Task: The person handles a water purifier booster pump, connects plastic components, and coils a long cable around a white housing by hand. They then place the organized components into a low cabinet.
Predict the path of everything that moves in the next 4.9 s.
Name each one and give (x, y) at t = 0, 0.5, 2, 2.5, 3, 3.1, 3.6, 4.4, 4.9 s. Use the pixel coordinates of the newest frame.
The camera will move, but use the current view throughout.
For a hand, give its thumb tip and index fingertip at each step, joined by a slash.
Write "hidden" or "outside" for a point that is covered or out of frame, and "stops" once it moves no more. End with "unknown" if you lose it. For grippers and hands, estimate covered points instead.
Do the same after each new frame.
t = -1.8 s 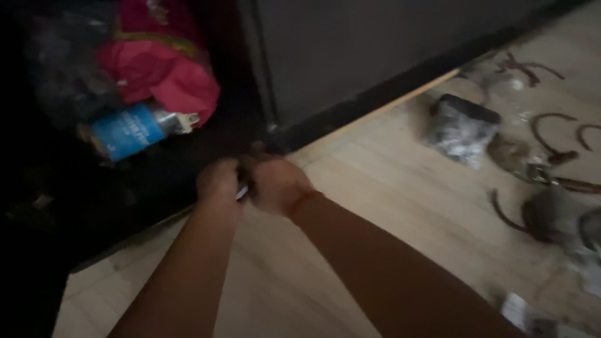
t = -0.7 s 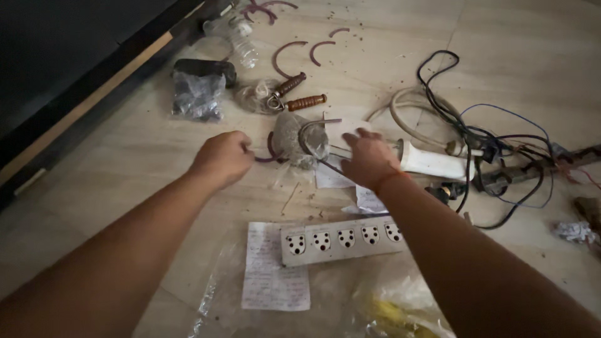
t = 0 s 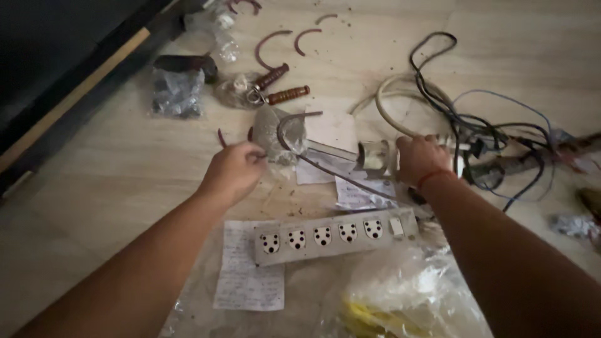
white plastic housing with long beige cable: (404, 158) (389, 90) (355, 93) (326, 97) (328, 99) (321, 99) (322, 110) (325, 113) (329, 119)
left hand: (263, 162)/(260, 152) (371, 58)/(345, 61) (363, 118)/(363, 71) (297, 131)/(273, 82) (304, 138)/(302, 108) (303, 137)/(300, 101) (320, 142)/(316, 116) (309, 140)/(319, 113) (340, 145)/(316, 117)
right hand: (400, 176)/(400, 148) (370, 115)/(379, 83) (378, 102)/(386, 107) (375, 90)/(380, 101) (375, 89)/(381, 103) (378, 92)/(380, 102) (377, 99)/(385, 86) (351, 131)/(344, 94) (417, 115)/(423, 129)

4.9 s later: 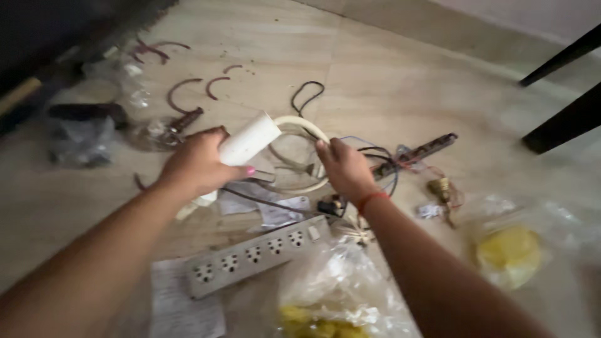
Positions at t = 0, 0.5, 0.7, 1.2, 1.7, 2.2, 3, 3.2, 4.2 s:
white plastic housing with long beige cable: (237, 152) (234, 170) (251, 171) (238, 139) (212, 132) (187, 59) (209, 85) (191, 133) (287, 89)
left hand: (251, 175)/(228, 150) (260, 193)/(232, 172) (267, 197)/(237, 172) (234, 167)/(230, 137) (229, 147)/(222, 127) (204, 21)/(206, 41) (191, 105)/(210, 60) (202, 132)/(223, 128) (289, 107)/(278, 79)
right hand: (319, 143)/(328, 154) (324, 140)/(333, 154) (332, 148)/(340, 164) (276, 128)/(280, 119) (313, 145)/(321, 155) (280, 64)/(289, 32) (261, 199)/(274, 202) (228, 231)/(256, 223) (316, 141)/(328, 158)

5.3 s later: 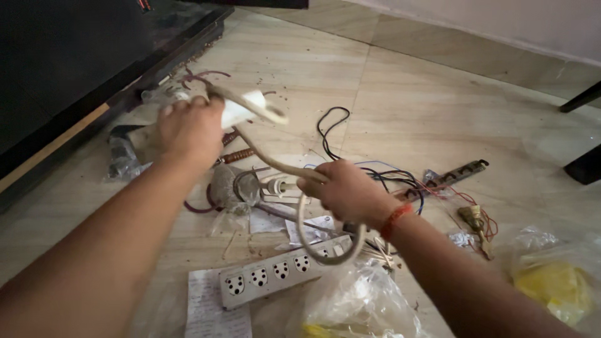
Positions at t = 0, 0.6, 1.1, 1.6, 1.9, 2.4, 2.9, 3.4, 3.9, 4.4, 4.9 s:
white plastic housing with long beige cable: (221, 115) (249, 162) (256, 185) (267, 130) (277, 95) (267, 182) (185, 135) (208, 137) (267, 143) (261, 132) (240, 143)
left hand: (212, 127)/(214, 109) (232, 174)/(249, 150) (244, 196)/(261, 173) (275, 121)/(259, 124) (277, 44)/(303, 77) (271, 206)/(280, 165) (202, 131)/(203, 117) (225, 171)/(200, 127) (292, 139)/(279, 119) (285, 111)/(256, 98) (271, 167)/(283, 161)
right hand: (301, 182)/(313, 197) (322, 161)/(332, 151) (327, 130)/(336, 103) (339, 108)/(344, 107) (328, 161)/(339, 93) (323, 103)/(307, 101) (281, 143)/(277, 109) (299, 148)/(295, 158) (332, 120)/(324, 129) (282, 201)/(277, 182) (270, 199)/(280, 184)

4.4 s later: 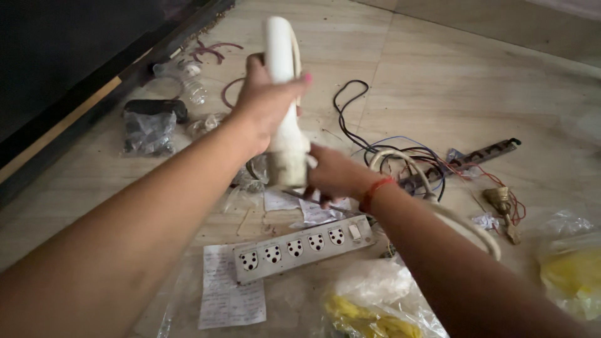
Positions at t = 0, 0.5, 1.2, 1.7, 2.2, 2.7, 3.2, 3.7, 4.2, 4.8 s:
white plastic housing with long beige cable: (284, 101) (263, 113) (301, 104) (289, 79) (249, 56) (231, 114) (262, 103) (330, 123) (329, 12) hidden
left hand: (310, 79)/(280, 66) (293, 139)/(305, 133) (339, 111)/(333, 43) (318, 35)/(313, 38) (275, 0)/(267, 6) (260, 118)/(265, 93) (256, 117)/(291, 89) (298, 172)/(303, 127) outside unknown
right hand: (304, 173)/(299, 155) (292, 171)/(303, 155) (400, 33)/(350, 84) (330, 133)/(330, 124) (338, 120)/(343, 117) (291, 152)/(302, 146) (288, 79)/(310, 48) (349, 31)/(379, 38) (369, 99)/(357, 88) outside

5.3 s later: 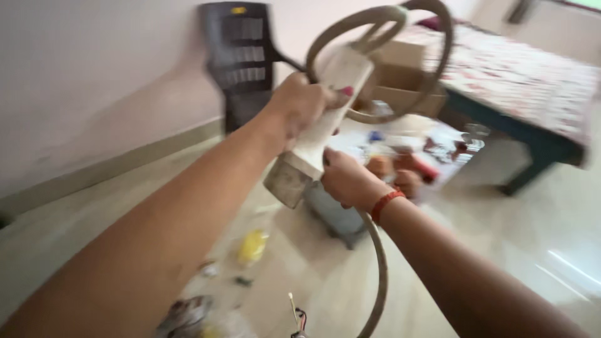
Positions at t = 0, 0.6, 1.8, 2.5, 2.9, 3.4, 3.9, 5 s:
white plastic housing with long beige cable: (321, 122) (560, 224) hidden hidden hidden hidden hidden hidden
left hand: (346, 97)/(336, 107) (589, 233)/outside unknown
right hand: (322, 173)/(317, 170) outside unknown

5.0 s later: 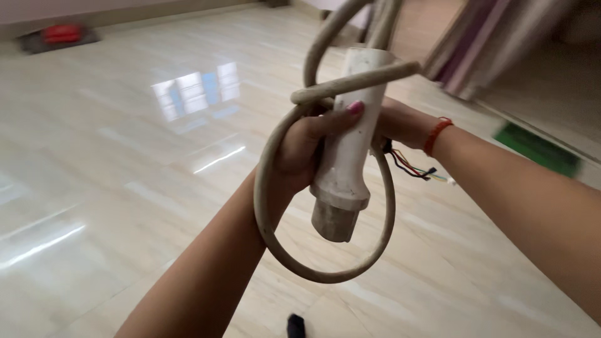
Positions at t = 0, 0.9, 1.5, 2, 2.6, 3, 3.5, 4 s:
white plastic housing with long beige cable: (349, 141) (260, 125) (177, 143) (96, 141) outside outside outside outside
left hand: (356, 107)/(365, 110) (248, 92)/(258, 99) (164, 124)/(166, 125) (88, 201)/(78, 192) outside unknown
right hand: (346, 115)/(350, 129) (259, 110)/(264, 120) (148, 132)/(157, 140) (69, 145)/(43, 148) outside outside unknown

